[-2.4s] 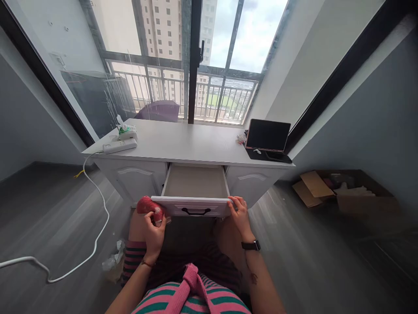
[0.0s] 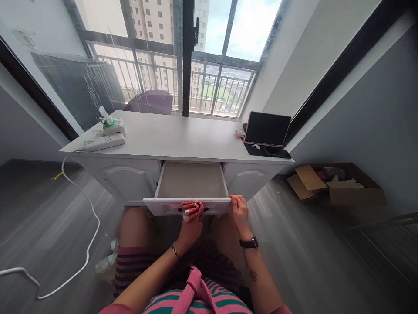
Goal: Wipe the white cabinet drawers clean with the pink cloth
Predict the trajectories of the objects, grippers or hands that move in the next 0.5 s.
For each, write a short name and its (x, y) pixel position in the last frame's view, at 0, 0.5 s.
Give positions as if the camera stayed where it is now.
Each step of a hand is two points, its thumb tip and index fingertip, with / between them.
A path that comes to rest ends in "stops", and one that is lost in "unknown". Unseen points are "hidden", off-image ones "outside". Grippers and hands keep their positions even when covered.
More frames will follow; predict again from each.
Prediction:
pink cloth: (192, 209) (218, 209)
left hand: (199, 219)/(205, 205) (222, 218)/(231, 211)

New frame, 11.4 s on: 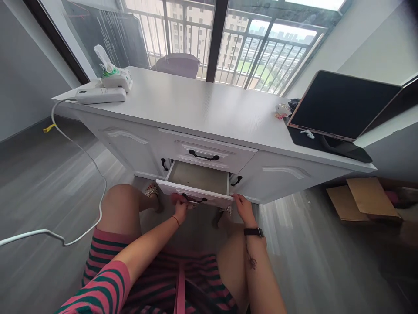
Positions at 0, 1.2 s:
pink cloth: (179, 199) (212, 199)
left hand: (187, 199)/(183, 198) (219, 210)/(219, 201)

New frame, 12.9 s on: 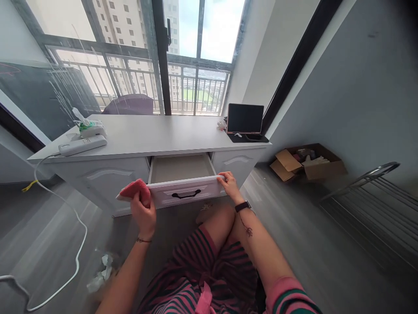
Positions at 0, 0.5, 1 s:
pink cloth: (135, 191) (152, 181) (155, 180)
left hand: (152, 198)/(139, 193) (165, 194)/(157, 183) (172, 191)/(160, 178)
right hand: (218, 176)/(217, 176) (217, 172)/(216, 172) (227, 164)/(222, 170)

